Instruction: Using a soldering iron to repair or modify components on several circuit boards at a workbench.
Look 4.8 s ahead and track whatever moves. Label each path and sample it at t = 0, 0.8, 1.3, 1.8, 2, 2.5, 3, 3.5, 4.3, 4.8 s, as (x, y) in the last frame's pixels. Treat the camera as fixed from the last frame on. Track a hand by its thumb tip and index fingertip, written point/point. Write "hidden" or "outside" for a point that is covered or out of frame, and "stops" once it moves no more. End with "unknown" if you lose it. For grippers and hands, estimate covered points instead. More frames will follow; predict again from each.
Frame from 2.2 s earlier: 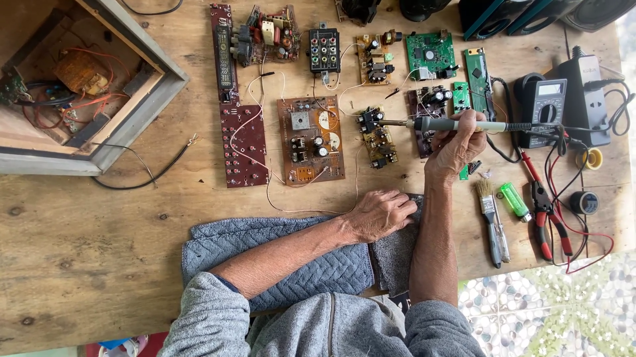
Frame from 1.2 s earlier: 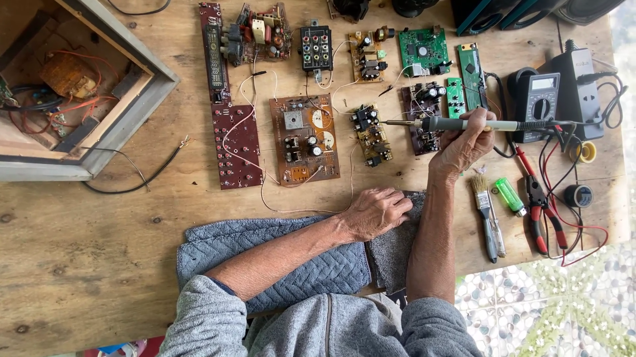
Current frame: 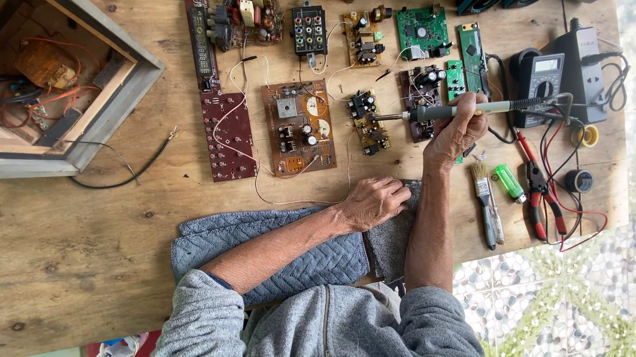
grey soldering iron: (456, 111) (447, 110) (463, 111) (471, 114) (468, 114) (462, 112) (466, 113) (469, 115) (457, 112) (453, 110)
right hand: (475, 95)/(454, 106) (464, 93)/(446, 106) (480, 94)/(456, 107) (498, 97)/(472, 108) (491, 95)/(465, 107) (484, 94)/(459, 107) (488, 93)/(463, 104) (493, 96)/(465, 108) (478, 94)/(453, 104) (469, 88)/(450, 110)

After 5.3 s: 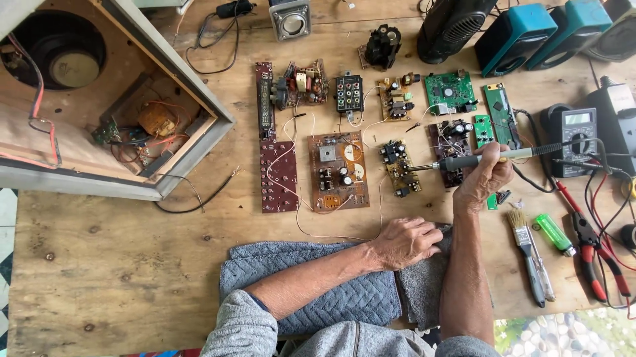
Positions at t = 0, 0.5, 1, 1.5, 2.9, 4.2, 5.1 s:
right hand: (495, 142)/(474, 160) (492, 142)/(472, 159) (493, 141)/(475, 156) (495, 143)/(476, 156) (495, 143)/(473, 156) (490, 146)/(473, 153) (498, 145)/(479, 146)

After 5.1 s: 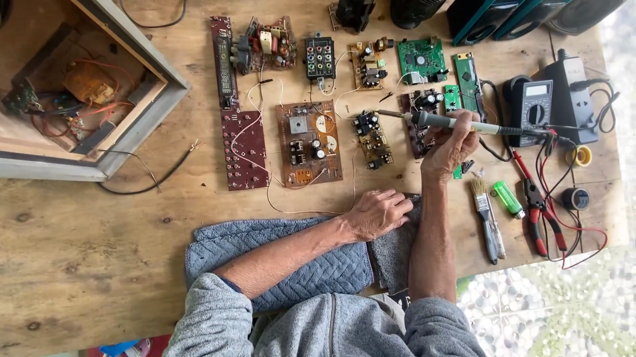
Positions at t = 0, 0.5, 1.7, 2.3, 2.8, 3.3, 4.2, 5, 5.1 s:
grey soldering iron: (453, 123) (467, 125) (434, 113) (441, 112) (446, 112) (444, 112) (452, 114) (458, 126) (461, 127)
right hand: (473, 115)/(453, 116) (487, 118)/(465, 116) (443, 107)/(434, 106) (454, 110)/(445, 105) (459, 110)/(449, 103) (453, 108)/(445, 105) (468, 109)/(450, 105) (478, 117)/(452, 117) (483, 118)/(456, 116)

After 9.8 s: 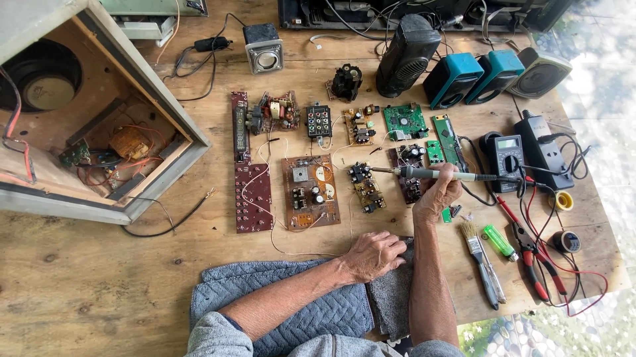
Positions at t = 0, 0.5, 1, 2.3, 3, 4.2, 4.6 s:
grey soldering iron: (438, 175) (438, 174) (438, 175) (438, 173) (437, 172) (392, 175) (391, 179)
right hand: (451, 164)/(432, 169) (452, 163)/(432, 168) (452, 163)/(433, 168) (452, 162)/(433, 166) (452, 161)/(433, 166) (399, 167)/(387, 169) (399, 171)/(387, 175)

